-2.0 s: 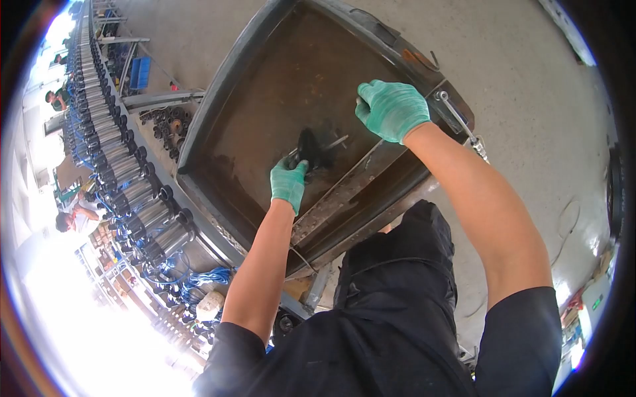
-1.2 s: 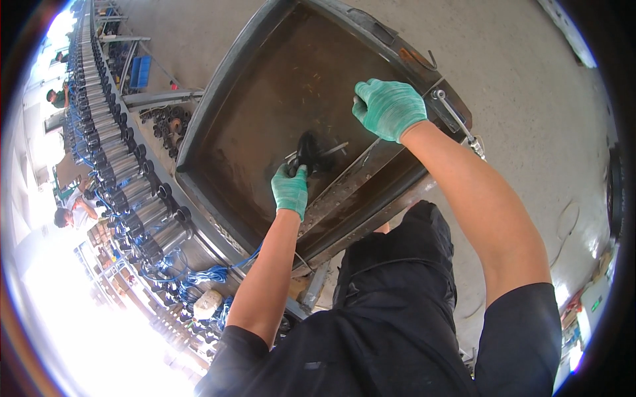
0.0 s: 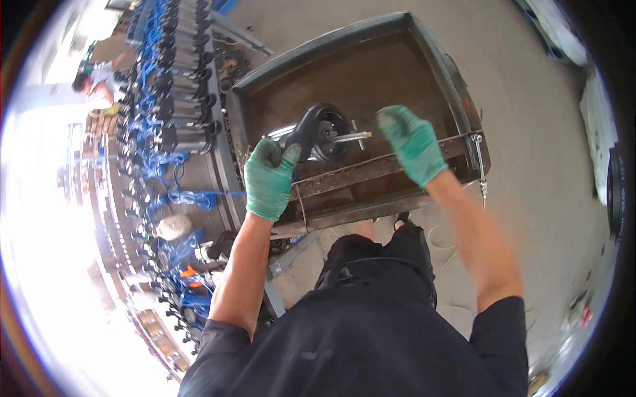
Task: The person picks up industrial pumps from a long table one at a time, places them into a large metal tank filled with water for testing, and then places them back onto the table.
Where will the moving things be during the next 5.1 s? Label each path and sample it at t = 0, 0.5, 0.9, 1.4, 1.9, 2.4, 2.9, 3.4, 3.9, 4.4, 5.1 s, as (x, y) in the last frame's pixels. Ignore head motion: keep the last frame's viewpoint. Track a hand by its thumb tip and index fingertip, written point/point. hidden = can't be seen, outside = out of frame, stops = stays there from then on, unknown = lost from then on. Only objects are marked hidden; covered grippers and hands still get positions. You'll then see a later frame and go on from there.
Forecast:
steel and black pump with blue cable: (310, 135) (306, 200) (326, 205) (322, 204) (330, 203) (329, 200) (329, 198) (329, 199) (328, 200) (325, 204) (334, 204)
metal T-handle air fitting: (354, 136) (379, 185) (396, 188) (399, 190) (402, 193) (402, 190) (402, 189) (402, 189) (401, 187) (400, 193) (402, 185)
T-handle socket wrench: hidden (229, 259) (229, 259) (258, 234) (268, 229) (268, 227) (273, 221) (279, 216) (280, 214) (280, 217) (267, 202)
left hand: (297, 149)/(285, 161) (347, 202)/(335, 205) (371, 208)/(360, 201) (271, 225)/(269, 206) (279, 204)/(283, 206) (283, 220)/(282, 203) (280, 205)/(283, 201) (280, 199)/(285, 200) (276, 198)/(282, 204) (276, 202)/(280, 202) (259, 197)/(269, 206)
right hand: (385, 118)/(386, 118) (384, 171)/(383, 175) (396, 176)/(395, 184) (350, 174)/(357, 166) (342, 180)/(349, 174) (343, 179)/(349, 172) (342, 177)/(348, 171) (342, 177)/(347, 171) (341, 177)/(347, 172) (340, 181)/(346, 177) (349, 180)/(354, 174)

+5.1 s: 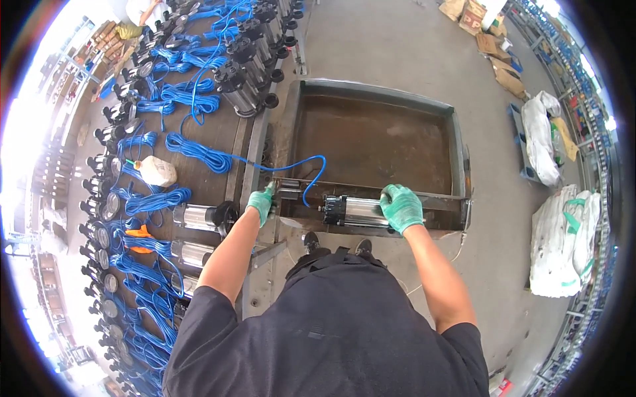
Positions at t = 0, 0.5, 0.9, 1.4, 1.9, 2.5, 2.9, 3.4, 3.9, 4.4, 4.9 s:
steel and black pump with blue cable: (360, 211) (360, 207) (353, 208) (352, 205) (357, 205) (357, 207) (357, 210) (351, 204) (359, 209) (383, 208) (403, 206)
metal T-handle air fitting: (411, 216) (410, 214) (396, 218) (398, 214) (398, 217) (398, 215) (401, 220) (458, 221) hidden hidden hidden
left hand: (271, 183)/(275, 196) (327, 214)/(320, 192) (327, 225)/(317, 197) (328, 221)/(315, 194) (333, 222)/(319, 197) (332, 221)/(319, 196) (333, 224)/(320, 202) (326, 220)/(314, 191) (333, 223)/(319, 195) (296, 195)/(287, 180) (326, 196)/(317, 174)
right hand: (384, 195)/(386, 193) (413, 207)/(418, 207) (399, 216)/(398, 214) (402, 218)/(395, 200) (399, 211)/(396, 209) (402, 221)/(397, 208) (405, 211)/(401, 211) (466, 213)/(461, 213) (408, 210)/(416, 200) (422, 210)/(421, 200) (426, 214)/(426, 204)

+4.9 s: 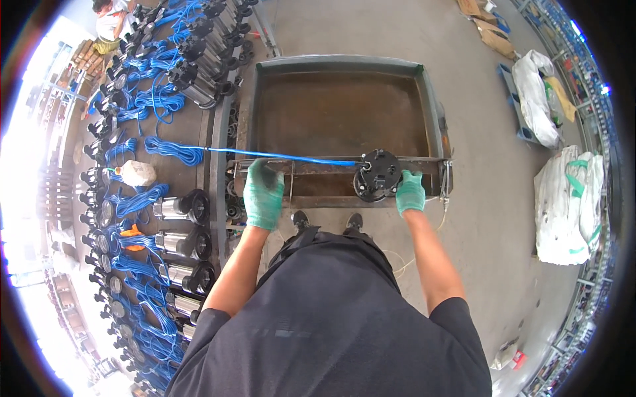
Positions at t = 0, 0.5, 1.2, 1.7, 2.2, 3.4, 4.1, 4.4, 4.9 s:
steel and black pump with blue cable: (378, 177) (369, 175) (321, 183) (320, 182) (369, 180) (325, 180) (288, 168) (235, 163) (183, 167)
left hand: (280, 175)/(267, 153) (294, 170)/(289, 155) (206, 162)/(207, 171) (204, 173)/(201, 177) (273, 164)/(261, 160) (206, 157)/(199, 156) (205, 165)/(214, 150) (163, 161)/(163, 154) (147, 177)/(147, 171)
right hand: (404, 183)/(403, 172) (389, 180)/(395, 171) (372, 180)/(377, 167) (371, 179)/(373, 170) (391, 186)/(392, 173) (383, 191)/(372, 165) (316, 183)/(318, 169) (251, 168)/(251, 156) (188, 153)/(202, 148)

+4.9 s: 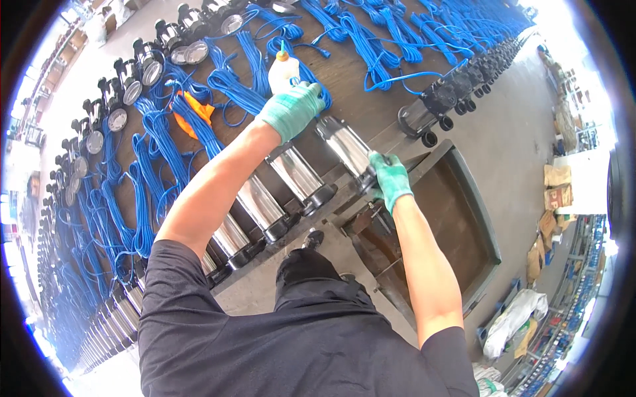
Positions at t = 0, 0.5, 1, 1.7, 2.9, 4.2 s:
steel and black pump with blue cable: (348, 149) (334, 142) stops
large metal water tank: (429, 228) (429, 228) (428, 229) (417, 229) (456, 193) (468, 186)
left hand: (307, 104)/(313, 99) (294, 122)/(299, 100) (410, 226)/(406, 218) (409, 204)/(393, 204) (462, 157)/(449, 152) (471, 152)/(460, 151)
right hand: (372, 151)/(377, 156) (368, 156)/(371, 155) (454, 275)/(452, 275) (454, 284)/(450, 289) (501, 232)/(495, 240) (507, 223)/(501, 230)

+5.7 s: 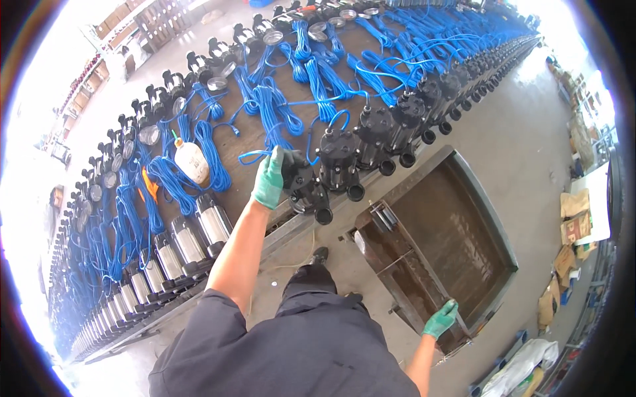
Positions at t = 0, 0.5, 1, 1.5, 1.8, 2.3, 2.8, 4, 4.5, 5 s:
steel and black pump with blue cable: (303, 186) (392, 289) (408, 288) (408, 281) (403, 272) (399, 267) stops
metal T-handle air fitting: hidden hidden hidden hidden hidden (436, 348) (424, 310) (426, 309) (421, 306) (425, 315)
left hand: (283, 150)/(291, 165) (401, 276)/(404, 276) (389, 240)/(386, 247) (387, 255)/(384, 246) (389, 269)/(387, 244) (385, 264)/(383, 241) (386, 262)/(386, 239) (387, 261)/(386, 239) (386, 264)/(383, 241) (387, 266)/(384, 240)
right hand: (455, 300)/(452, 299) (393, 289)/(390, 280) (434, 315)/(441, 304) (433, 302)/(444, 297) (434, 333)/(442, 335) (446, 345)/(447, 346) (428, 314)/(428, 311) (436, 306)/(424, 311) (432, 305)/(420, 308) (435, 314)/(425, 311)

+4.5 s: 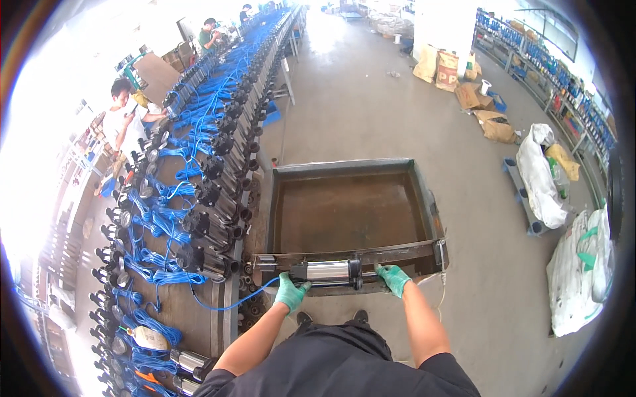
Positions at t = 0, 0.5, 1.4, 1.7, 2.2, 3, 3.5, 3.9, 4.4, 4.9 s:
metal air chuck with hose: (442, 254) (442, 254) (442, 254) (442, 254) (442, 254) (434, 244) (394, 286) (393, 286) (400, 286) (444, 258)
right hand: (378, 264)/(376, 275) (384, 267)/(379, 273) (377, 275)/(379, 267) (377, 270)/(377, 272) (386, 264)/(390, 265) (426, 242)/(432, 241) (393, 266)/(388, 268) (392, 266)/(389, 270) (398, 265)/(395, 265) (440, 245)/(444, 244)

